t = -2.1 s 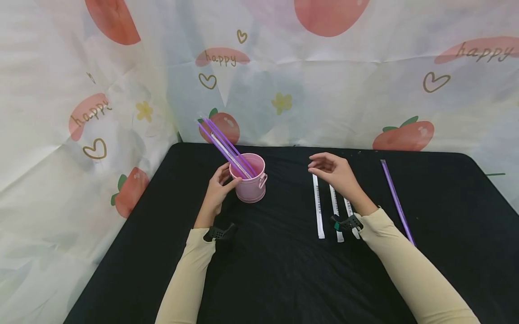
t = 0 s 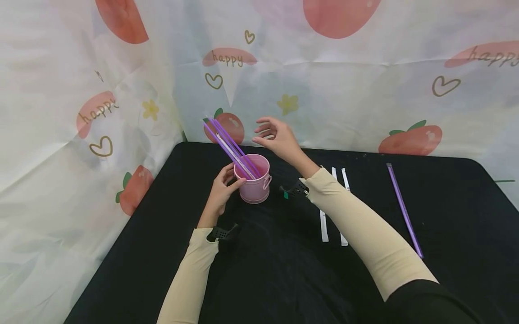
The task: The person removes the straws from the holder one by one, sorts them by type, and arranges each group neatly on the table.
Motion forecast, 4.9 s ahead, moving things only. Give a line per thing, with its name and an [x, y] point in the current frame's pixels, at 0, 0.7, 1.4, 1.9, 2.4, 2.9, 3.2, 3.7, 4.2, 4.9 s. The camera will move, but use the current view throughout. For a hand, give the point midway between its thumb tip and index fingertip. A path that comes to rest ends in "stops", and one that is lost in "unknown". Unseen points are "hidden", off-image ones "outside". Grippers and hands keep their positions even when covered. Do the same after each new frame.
purple bendy straw: [238, 149] [238, 149] [238, 149] [238, 148] [238, 148] [240, 144] [245, 139] [255, 130] [262, 121] [276, 113]
right hand: [264, 132] [258, 135] [248, 144] [248, 147] [247, 150] [248, 145] [252, 139] [262, 130] [268, 117] [281, 110]

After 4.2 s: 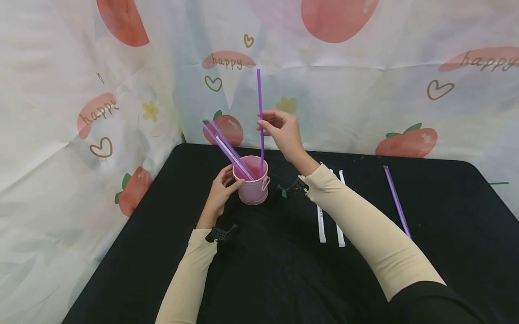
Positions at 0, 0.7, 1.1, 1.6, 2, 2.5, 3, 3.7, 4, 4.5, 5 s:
purple bendy straw: [261, 122] [275, 115] [286, 124] [305, 143] [331, 154] [374, 165] [404, 176] [417, 193] [419, 197] [421, 203] [422, 205]
right hand: [266, 119] [280, 113] [290, 121] [310, 140] [335, 150] [378, 158] [405, 166] [418, 180] [418, 185] [418, 189] [421, 189]

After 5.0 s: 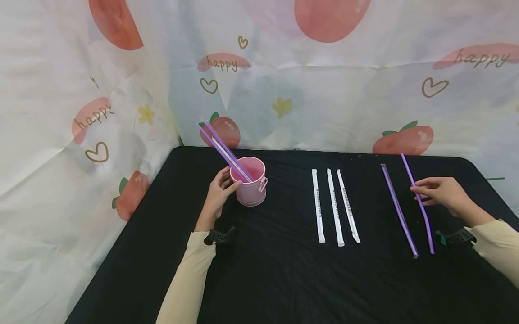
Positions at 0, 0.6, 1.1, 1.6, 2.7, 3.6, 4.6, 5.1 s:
right hand: [419, 187] [415, 190] [416, 192] [417, 192] [423, 191] [430, 170] [397, 155] [365, 147]

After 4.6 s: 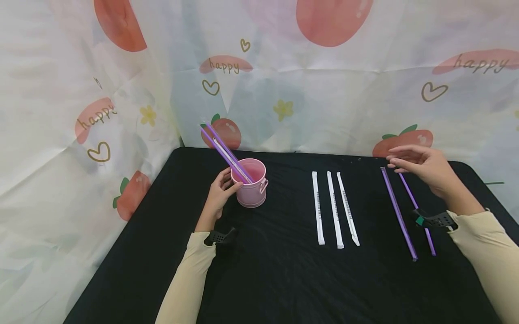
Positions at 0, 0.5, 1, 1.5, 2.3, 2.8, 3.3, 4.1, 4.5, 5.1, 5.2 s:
right hand: [397, 158] [365, 150] [339, 145] [317, 144] [290, 139] [275, 138] [263, 141] [252, 150] [247, 156] [243, 161] [242, 162]

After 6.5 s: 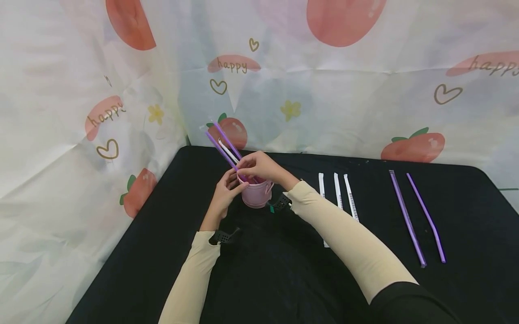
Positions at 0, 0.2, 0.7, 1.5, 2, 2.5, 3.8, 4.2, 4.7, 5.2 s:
purple straw in clear wrapper: [231, 163] [233, 158] [239, 156] [251, 134] [261, 116] [277, 119] [359, 150] [386, 164] [411, 175] [432, 187]
right hand: [247, 172] [247, 169] [250, 160] [260, 138] [270, 123] [285, 126] [366, 153] [393, 165] [419, 174] [438, 184]

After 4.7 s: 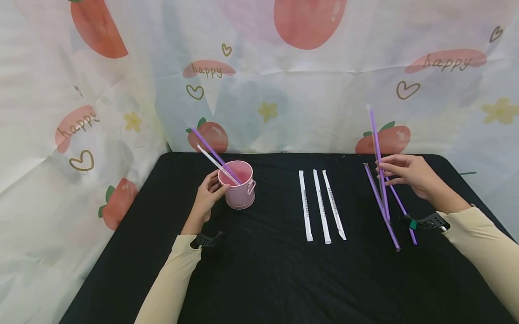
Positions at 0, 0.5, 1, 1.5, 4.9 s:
purple straw in clear wrapper: [379, 166] [399, 176] [408, 185] [416, 191] [424, 208]
right hand: [387, 165] [405, 172] [413, 181] [419, 187] unknown

